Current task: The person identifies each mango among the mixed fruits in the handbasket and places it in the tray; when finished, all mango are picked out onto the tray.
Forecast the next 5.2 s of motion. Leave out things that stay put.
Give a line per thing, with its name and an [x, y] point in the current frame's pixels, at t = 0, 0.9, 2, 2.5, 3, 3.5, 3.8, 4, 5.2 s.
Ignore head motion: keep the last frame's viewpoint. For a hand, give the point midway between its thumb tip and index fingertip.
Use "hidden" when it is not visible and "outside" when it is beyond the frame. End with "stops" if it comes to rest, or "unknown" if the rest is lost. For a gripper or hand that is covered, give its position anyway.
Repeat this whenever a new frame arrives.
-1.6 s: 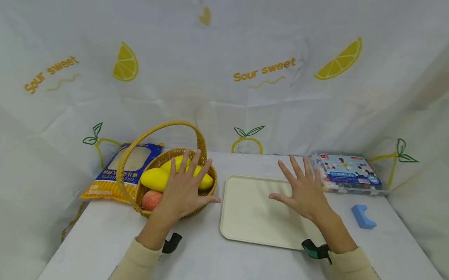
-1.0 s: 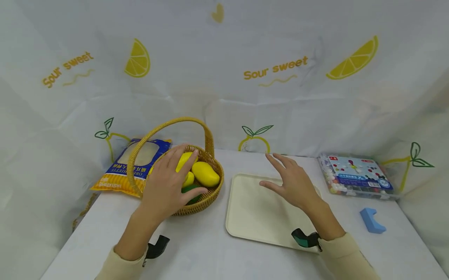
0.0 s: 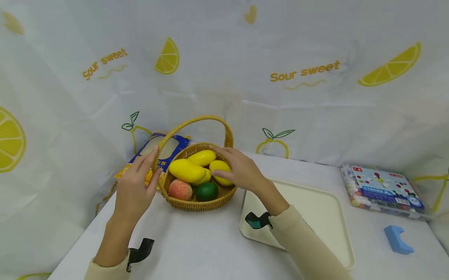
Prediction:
yellow mango: [187, 170] [182, 169] [198, 163] [236, 158] [271, 165] [280, 181] [274, 188] [270, 189] [265, 189]
right hand: [217, 160] [184, 169] [200, 165] [232, 162] [264, 171] [274, 183] [268, 190] [264, 191] [258, 196]

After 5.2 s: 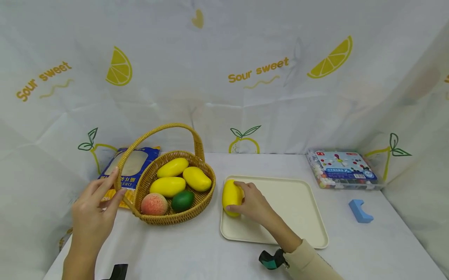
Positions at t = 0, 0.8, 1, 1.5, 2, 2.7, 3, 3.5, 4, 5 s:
yellow mango: [197, 178] [197, 178] [197, 178] [197, 178] [197, 178] [196, 181] [195, 182] [195, 181] [193, 178] [221, 164]
right hand: [235, 196] [238, 185] [236, 178] [215, 170] [193, 169] [192, 175] [192, 179] [192, 178] [191, 175] [219, 156]

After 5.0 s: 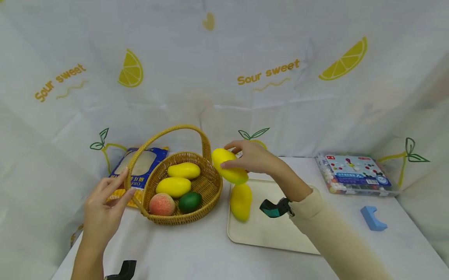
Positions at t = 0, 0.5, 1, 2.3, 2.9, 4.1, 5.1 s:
yellow mango: [229, 166] [271, 181] [277, 198] [266, 203] stops
right hand: [228, 158] [270, 172] [277, 188] [269, 193] [269, 192] [240, 173] [175, 173]

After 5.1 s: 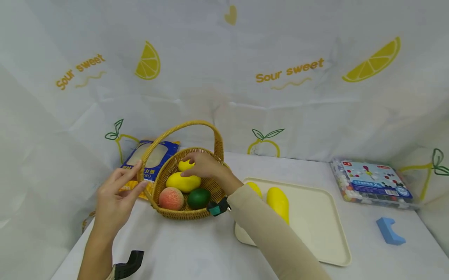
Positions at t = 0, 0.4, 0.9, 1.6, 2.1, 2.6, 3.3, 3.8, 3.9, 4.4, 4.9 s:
yellow mango: [183, 182] [183, 182] [182, 182] [184, 181] [192, 171] [209, 169] [253, 166] [284, 173] [291, 174] [314, 193] [308, 211]
right hand: [186, 168] [182, 177] [184, 181] [185, 176] [194, 167] [212, 166] [257, 163] [292, 165] [300, 165] [323, 183] [314, 197]

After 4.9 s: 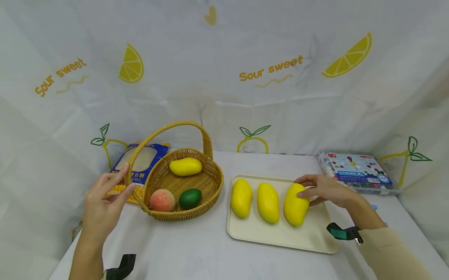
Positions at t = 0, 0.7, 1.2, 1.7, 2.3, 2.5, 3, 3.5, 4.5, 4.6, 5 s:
right hand: [301, 190] [298, 191] [296, 191] [296, 191] [290, 191] [292, 192] [294, 190] [296, 189] [254, 165] [245, 167] [209, 166]

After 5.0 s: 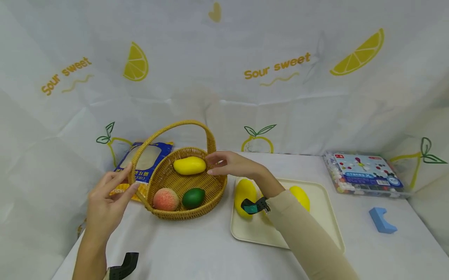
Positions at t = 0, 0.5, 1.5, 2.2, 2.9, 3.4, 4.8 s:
yellow mango: [189, 166] [189, 166] [189, 166] [186, 164] [187, 169] [232, 160] [332, 190]
right hand: [212, 166] [189, 158] [190, 165] [185, 164] [187, 169] [234, 160] [345, 181]

